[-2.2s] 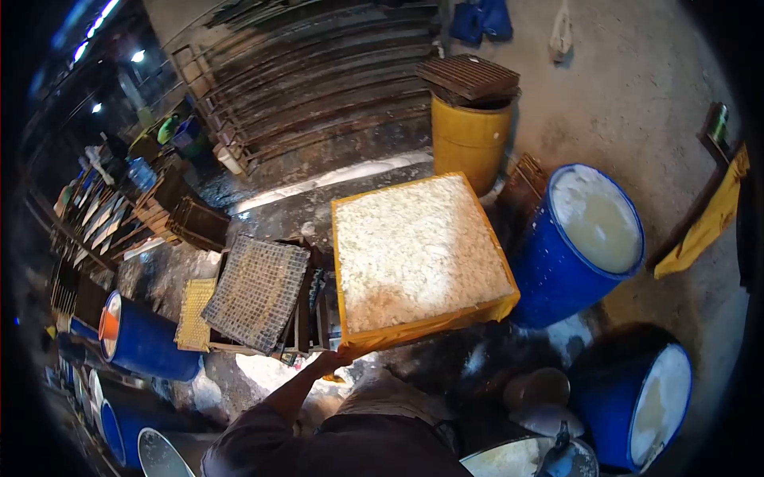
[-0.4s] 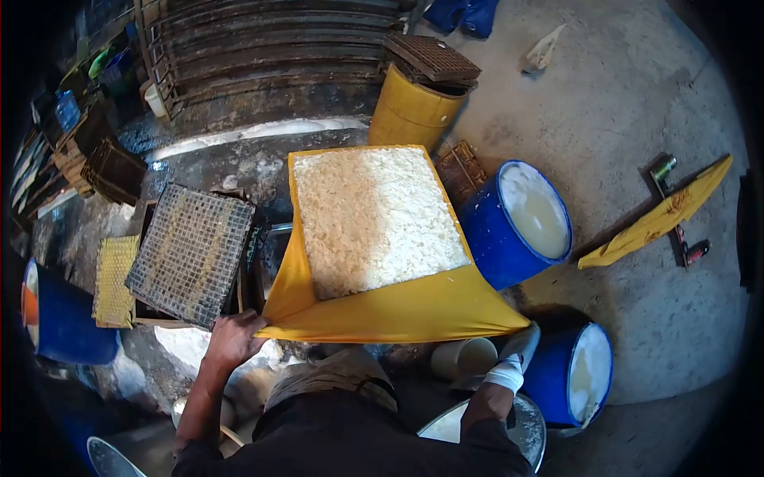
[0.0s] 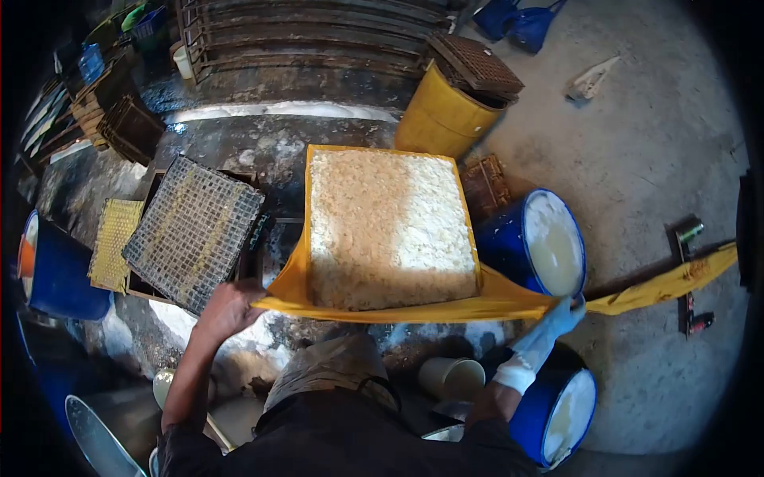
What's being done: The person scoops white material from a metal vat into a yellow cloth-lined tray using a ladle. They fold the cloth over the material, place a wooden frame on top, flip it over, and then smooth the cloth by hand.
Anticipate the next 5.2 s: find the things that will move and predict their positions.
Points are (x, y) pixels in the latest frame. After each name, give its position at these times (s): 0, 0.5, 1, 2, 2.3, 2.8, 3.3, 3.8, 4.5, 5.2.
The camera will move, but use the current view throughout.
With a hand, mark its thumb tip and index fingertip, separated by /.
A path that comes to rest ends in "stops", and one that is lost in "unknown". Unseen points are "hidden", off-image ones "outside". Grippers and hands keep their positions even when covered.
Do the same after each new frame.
yellow cloth: (394, 310) (418, 235) (410, 242) (423, 213) (414, 226) (415, 220) (415, 221) (419, 226) (443, 213) (405, 218)
left hand: (265, 308)/(266, 294) (281, 216)/(288, 219) (299, 163)/(300, 165) (290, 131)/(292, 135) (287, 168)/(283, 174) (300, 97)/(295, 105) (293, 194)/(290, 193) (326, 198)/(324, 190) (290, 221)/(282, 220) (284, 278)/(278, 271)
right hand: (571, 296)/(576, 293) (489, 214)/(490, 212) (450, 190)/(449, 186) (467, 180)/(463, 183) (466, 173)/(463, 175) (476, 137)/(480, 139) (498, 237)/(500, 236) (463, 227)/(465, 219) (451, 183)/(448, 174) (502, 262)/(506, 257)

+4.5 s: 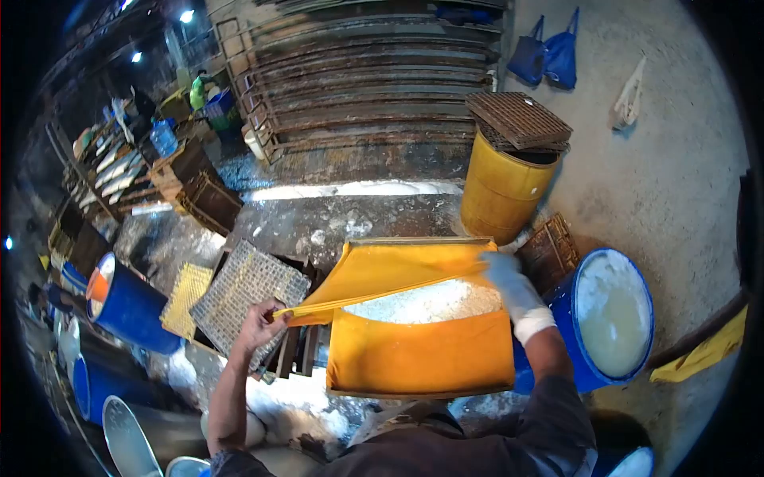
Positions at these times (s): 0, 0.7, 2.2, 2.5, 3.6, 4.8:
yellow cloth: (418, 316) (401, 316) (337, 311) (337, 311) (337, 311) (326, 340)
gray woven grid mat: (247, 301) (247, 301) (250, 315) (270, 328) (425, 315) (428, 317)
left hand: (292, 315)/(287, 313) (307, 356)/(304, 349) (249, 358)/(255, 363) (221, 360)/(213, 359) (343, 346)/(340, 339) (312, 341)/(320, 337)
right hand: (478, 268)/(475, 258) (544, 344)/(551, 338) (279, 331)/(280, 344) (281, 321)/(284, 320) (498, 328)/(500, 319) (537, 361)/(541, 356)

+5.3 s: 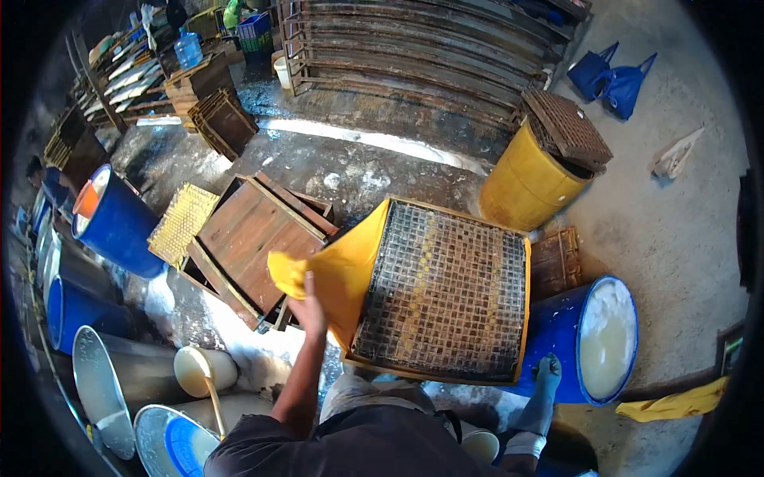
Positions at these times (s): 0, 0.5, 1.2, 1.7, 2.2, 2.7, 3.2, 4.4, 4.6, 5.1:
yellow cloth: (340, 274) (437, 289) (501, 324) (553, 290) (447, 293) (436, 289) stops
square wooden mold frame: (439, 292) (439, 292) (439, 292) (439, 292) (439, 292) (446, 300) (465, 297) (458, 296) (452, 295) (440, 301)
left hand: (314, 275)/(314, 273) (498, 332)/(501, 323) (523, 276)/(521, 268) (543, 231)/(544, 226) (321, 266)/(321, 269) (361, 307)/(353, 302) (367, 297)/(367, 303) (345, 315)/(354, 319) (344, 321)/(351, 323) (331, 314)/(336, 320)
right hand: (546, 354)/(549, 349) (514, 363)/(509, 366) (524, 360)/(517, 360) (548, 355)/(554, 348) (496, 341)/(506, 332) (491, 271)/(499, 265) (541, 319)/(545, 311) (508, 353)/(504, 348) (505, 353)/(500, 348) (521, 336)/(520, 332)

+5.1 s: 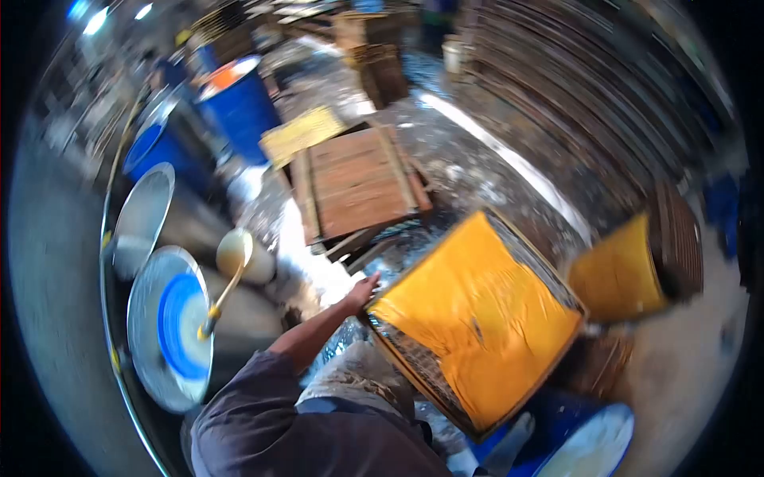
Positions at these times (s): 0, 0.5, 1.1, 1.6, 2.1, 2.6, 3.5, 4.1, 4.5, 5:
bent siphon hose with yellow wrapping: (212, 320) (212, 320) (211, 331) (168, 244) (172, 169) (131, 209) (144, 255) stops
blue plastic colander: (184, 326) (184, 326) (184, 326) (184, 326) (184, 326) (190, 327) (195, 329) (179, 322) (174, 318) (154, 308)
left hand: (376, 271)/(379, 280) (270, 316)/(279, 321) (210, 351)/(216, 351) (212, 373)/(219, 373) (191, 369)/(197, 368) (202, 371)/(205, 381) (218, 355)/(218, 358) (195, 352)/(195, 353) (189, 348)/(192, 348) (176, 340)/(178, 341)
right hand: (519, 407)/(521, 403) (453, 289)/(462, 279) (198, 337)/(187, 331) (156, 244)/(149, 238) (150, 180)/(148, 169) (120, 213)/(118, 209) (170, 216)/(170, 214) (239, 221)/(242, 222) (232, 222)/(237, 223) (248, 228)/(254, 229)

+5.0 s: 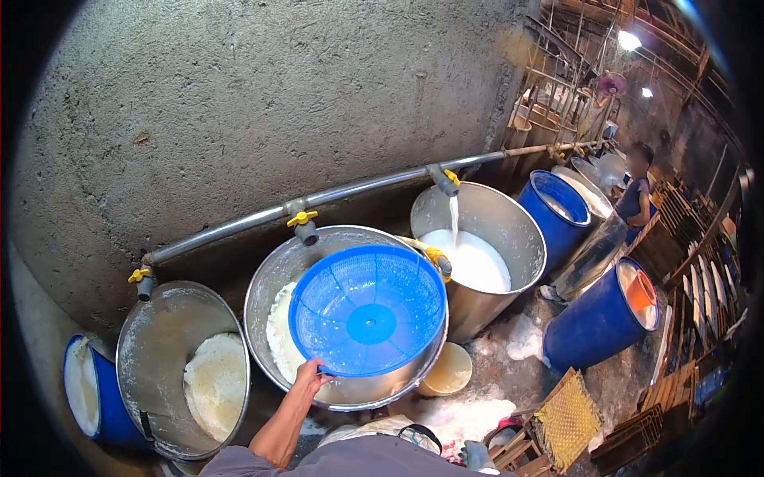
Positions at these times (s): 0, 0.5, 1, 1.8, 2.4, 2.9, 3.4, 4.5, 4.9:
blue plastic colander: (368, 311) (400, 225) (408, 215) (401, 215) stops
metal scoop with black handle: (147, 429) (147, 429) (147, 429) (147, 429) (148, 439) (104, 366) (246, 309) (364, 293) (334, 294)
left hand: (323, 359)/(324, 356) (376, 254)/(373, 255) (385, 229)/(376, 237) (217, 403)/(218, 401) (140, 422)/(153, 417) (146, 393)/(146, 388) (240, 368)/(236, 363) (235, 331)/(239, 345) (235, 332)/(238, 345)
right hand: (466, 438)/(465, 439) (466, 423)/(465, 424) (470, 415)/(470, 417) (408, 330)/(409, 323) (293, 358)/(298, 349) (158, 375)/(163, 366) (285, 350)/(293, 338) (348, 317)/(347, 319) (313, 317)/(317, 319)

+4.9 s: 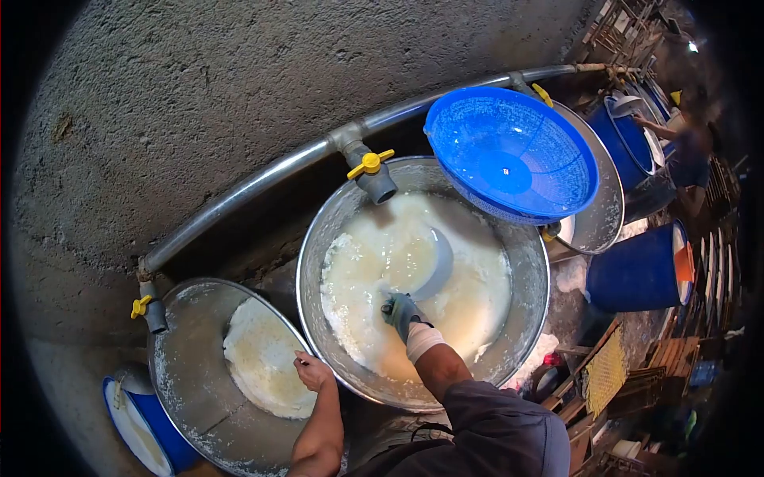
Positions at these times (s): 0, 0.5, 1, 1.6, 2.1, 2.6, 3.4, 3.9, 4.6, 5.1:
metal scoop with black handle: (420, 265) (387, 305) (406, 294) (422, 290) (439, 341) (469, 325) (419, 267) (464, 306) (421, 308) (405, 323)
right hand: (387, 290)/(393, 291) (387, 338)/(386, 342) (449, 319)/(457, 318) (453, 318)/(457, 320) (484, 339)/(490, 336) (499, 318)/(500, 300) (440, 279)/(444, 278) (487, 312)/(487, 304) (475, 293)/(479, 281) (432, 291)/(434, 287)

